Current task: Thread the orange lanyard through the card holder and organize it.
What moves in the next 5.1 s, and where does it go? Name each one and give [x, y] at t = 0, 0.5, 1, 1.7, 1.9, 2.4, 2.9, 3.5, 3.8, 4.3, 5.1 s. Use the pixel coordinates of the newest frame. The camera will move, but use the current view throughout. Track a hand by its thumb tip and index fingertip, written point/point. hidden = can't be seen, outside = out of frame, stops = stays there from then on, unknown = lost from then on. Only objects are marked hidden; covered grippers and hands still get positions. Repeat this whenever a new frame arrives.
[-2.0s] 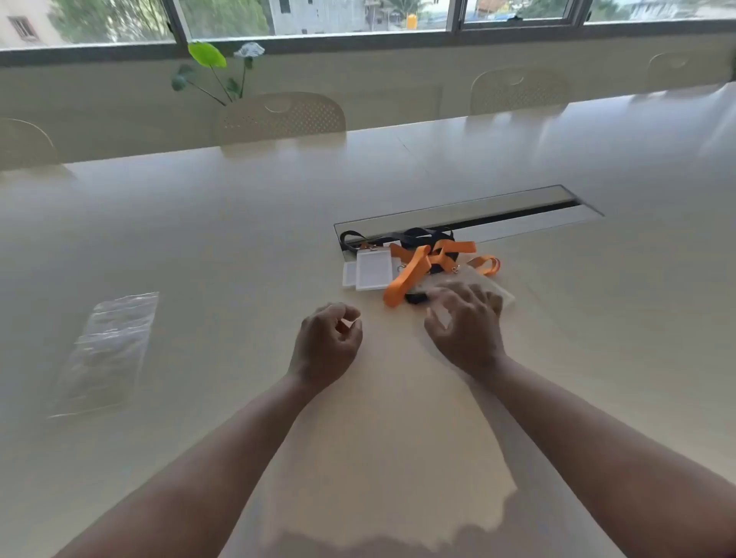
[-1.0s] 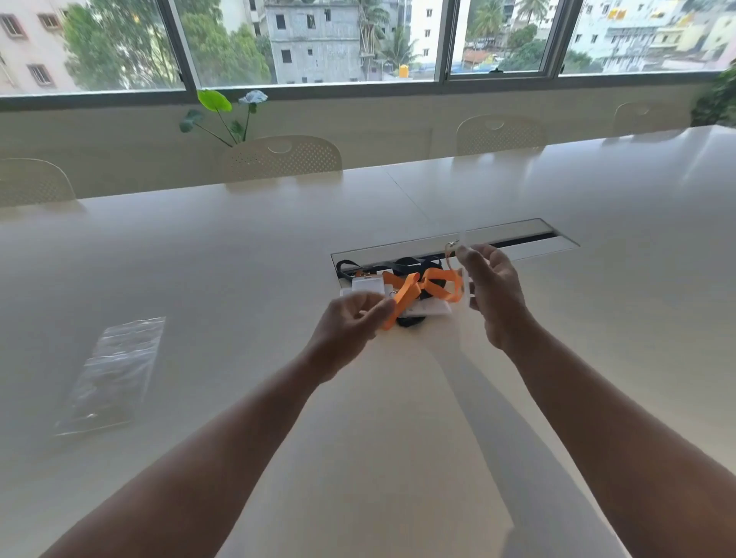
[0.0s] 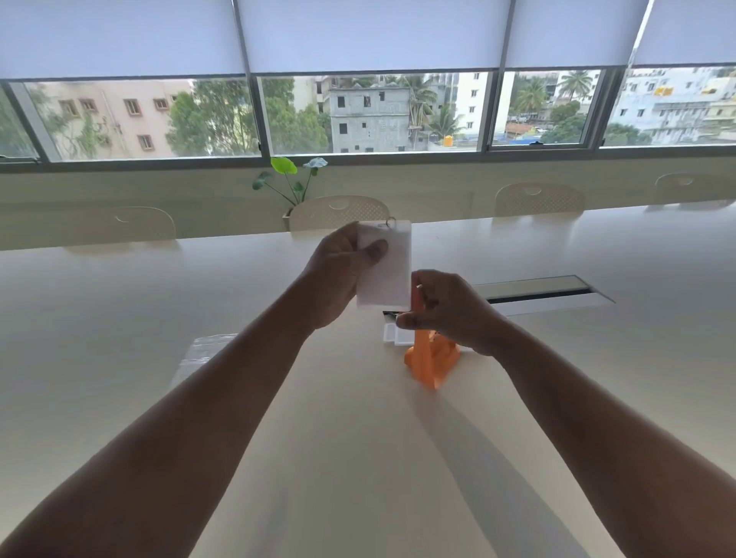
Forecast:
card holder with orange lanyard: [384, 265] [316, 242] [326, 264] [270, 218] [254, 204] [269, 217] [268, 215] [258, 220] [257, 222] [255, 222] [205, 188]
left hand: [383, 249]/[390, 237] [317, 217]/[325, 207] [332, 235]/[344, 223] [272, 188]/[286, 172] [256, 173]/[269, 158] [272, 190]/[282, 175] [268, 185]/[278, 170] [261, 195]/[269, 182] [263, 192]/[271, 179] [262, 192]/[274, 176] [198, 159]/[207, 144]
right hand: [397, 324]/[398, 301] [393, 281]/[395, 274] [331, 291]/[342, 246] [368, 334]/[379, 343] [396, 349]/[403, 356] [421, 359]/[406, 359] [427, 392]/[435, 390] [425, 387]/[449, 400] [417, 398]/[435, 394] [377, 421]/[377, 400] [381, 424]/[391, 424]

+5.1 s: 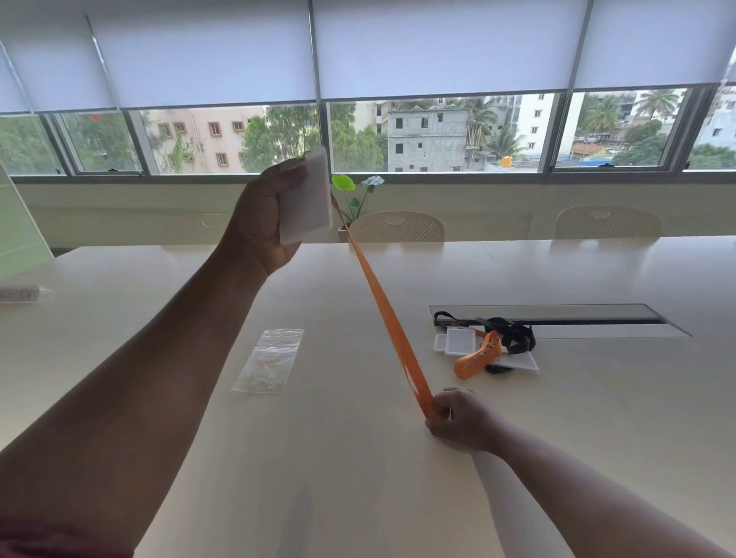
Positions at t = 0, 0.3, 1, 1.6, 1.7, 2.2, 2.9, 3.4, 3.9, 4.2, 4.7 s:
card holder with orange lanyard: [306, 198] [305, 198] [338, 207] [383, 260] [387, 267] [412, 316] [417, 316] [416, 311] [402, 315] [396, 324] [418, 358]
left hand: [304, 175]/[311, 164] [301, 172]/[310, 162] [345, 184]/[353, 172] [390, 235]/[395, 223] [389, 243]/[394, 235] [402, 294]/[398, 278] [394, 306]/[392, 299] [389, 306]/[385, 306] [379, 317]/[369, 317] [376, 329]/[366, 327] [394, 353]/[383, 343]
right hand: [430, 424]/[439, 425] [438, 414]/[447, 419] [422, 349]/[426, 335] [395, 263]/[392, 254] [405, 266]/[401, 264] [408, 309]/[407, 298] [420, 317]/[408, 312] [408, 335]/[400, 337] [399, 346]/[386, 353] [423, 328]/[420, 317] [469, 311]/[457, 281]

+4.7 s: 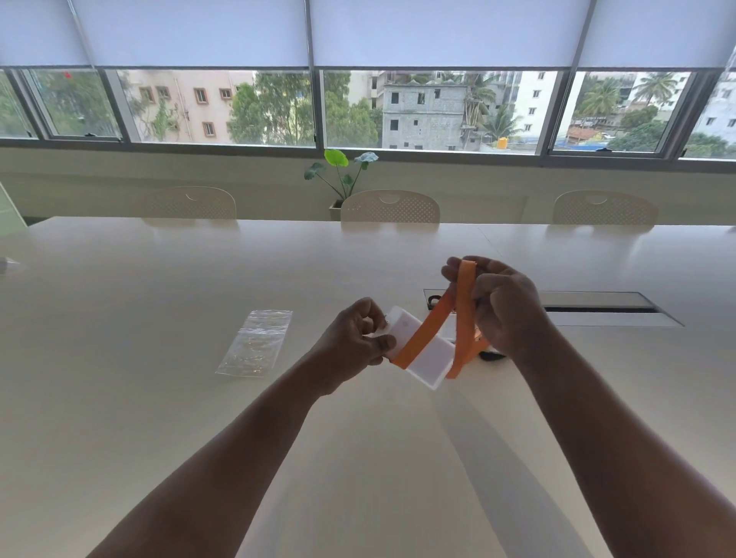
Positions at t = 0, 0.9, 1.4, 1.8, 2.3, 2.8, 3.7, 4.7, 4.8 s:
card holder with orange lanyard: [414, 346] [389, 305] [388, 316] [414, 328] [415, 325] [391, 331] [404, 361] [404, 388] [405, 391]
left hand: [389, 340]/[377, 331] [369, 312]/[354, 310] [369, 315]/[357, 315] [375, 328]/[378, 336] [387, 359]/[386, 322] [391, 331]/[390, 327] [401, 361]/[399, 366] [408, 390]/[411, 387] [409, 394]/[413, 391]
right hand: [469, 299]/[458, 266] [383, 345]/[381, 347] [393, 334]/[392, 341] [424, 311]/[428, 322] [426, 327]/[451, 327] [409, 338]/[425, 349] [424, 329]/[424, 323] [426, 330]/[418, 323] [422, 329]/[419, 328]

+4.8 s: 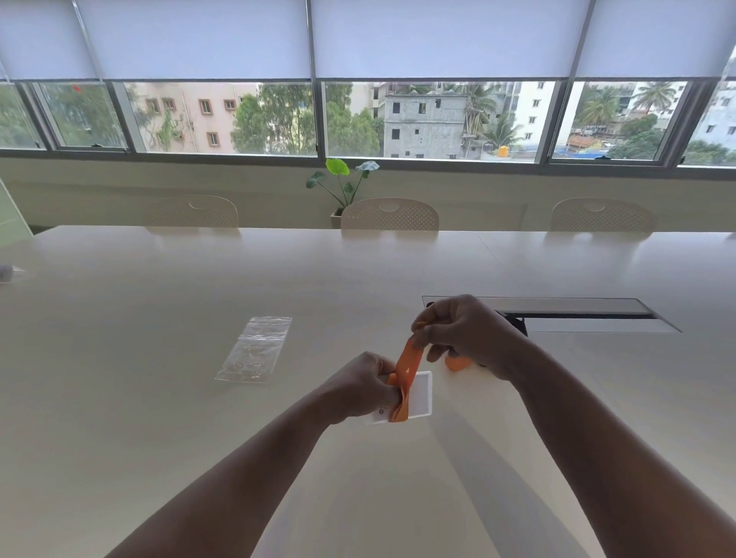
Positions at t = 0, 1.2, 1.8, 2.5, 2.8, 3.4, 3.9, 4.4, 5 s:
card holder with orange lanyard: [400, 396] [428, 402] [428, 410] [424, 411] [431, 415] [429, 421] [426, 418] stops
left hand: [405, 399]/[409, 396] [421, 404]/[428, 402] [422, 410]/[424, 347] [420, 382]/[421, 382] [423, 388]/[425, 383] [426, 390]/[430, 376] [426, 389]/[440, 376] [427, 391]/[442, 376] [424, 386]/[440, 369]
right hand: [417, 334]/[414, 333] [416, 321]/[419, 332] [421, 327]/[421, 334] [431, 316]/[431, 329] [427, 344]/[419, 340] [435, 336]/[432, 341] [447, 348]/[429, 332] [436, 344]/[433, 335] [447, 362]/[420, 340]

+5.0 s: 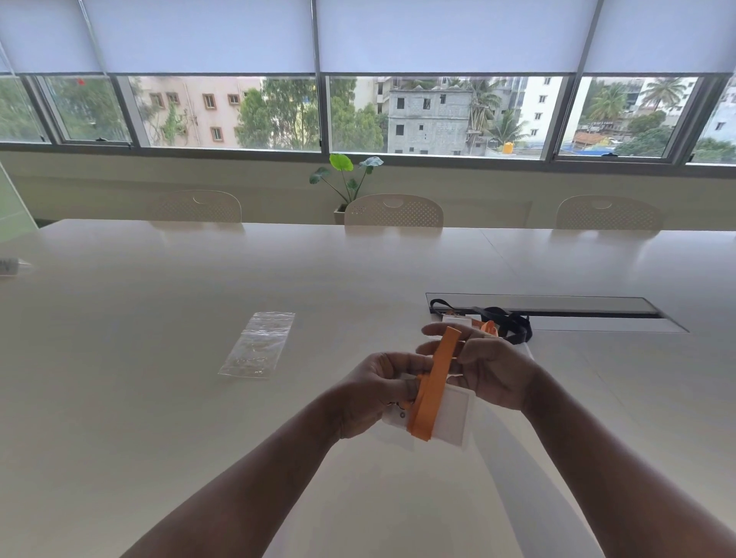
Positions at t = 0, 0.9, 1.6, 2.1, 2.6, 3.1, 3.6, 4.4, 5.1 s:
card holder with orange lanyard: [427, 412] [433, 403] [408, 366] [412, 360] [421, 369] [402, 354] [416, 364] stops
left hand: [428, 383]/[444, 367] [428, 384]/[427, 354] [390, 354]/[396, 344] [391, 352]/[400, 339] [402, 354]/[414, 342] [383, 346]/[389, 337] [400, 376]/[402, 368] [396, 370]/[397, 371] [394, 368]/[394, 373]
right hand: [452, 359]/[424, 337] [446, 373]/[441, 361] [408, 402]/[382, 396] [411, 389]/[387, 391] [431, 389]/[395, 378] [399, 377]/[396, 378] [433, 366]/[429, 372] [429, 369]/[431, 375] [433, 369]/[433, 366]

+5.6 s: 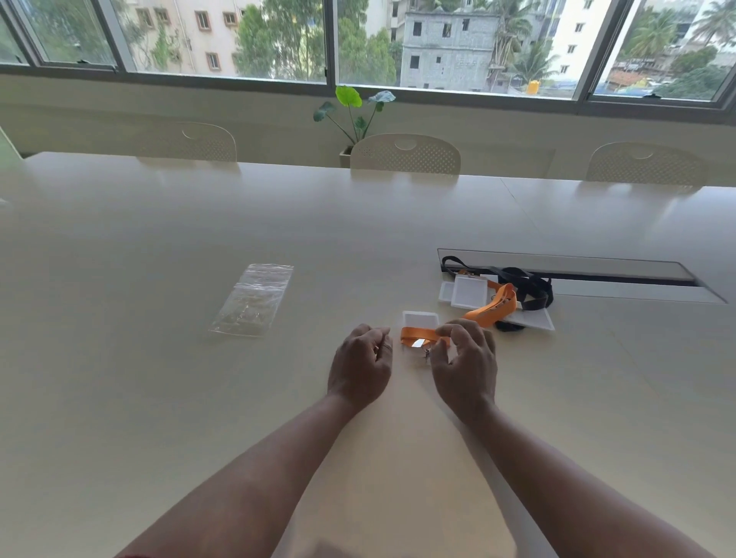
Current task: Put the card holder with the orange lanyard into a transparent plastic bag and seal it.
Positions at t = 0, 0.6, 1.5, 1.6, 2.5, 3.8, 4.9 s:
transparent plastic zip bag: [254, 300] [254, 300] [254, 300] [250, 306] [318, 346] [356, 326] [381, 326]
left hand: [385, 339]/[390, 340] [250, 374]/[255, 364] [248, 339]/[234, 324] [240, 331]/[213, 324] [282, 334]/[281, 332] [358, 345]/[359, 352] [364, 359]/[361, 366]
right hand: [440, 344]/[438, 336] [316, 355]/[312, 352] [307, 343]/[309, 339] [308, 342]/[310, 340] [355, 332]/[364, 315] [366, 352]/[364, 353] [368, 352]/[369, 354]

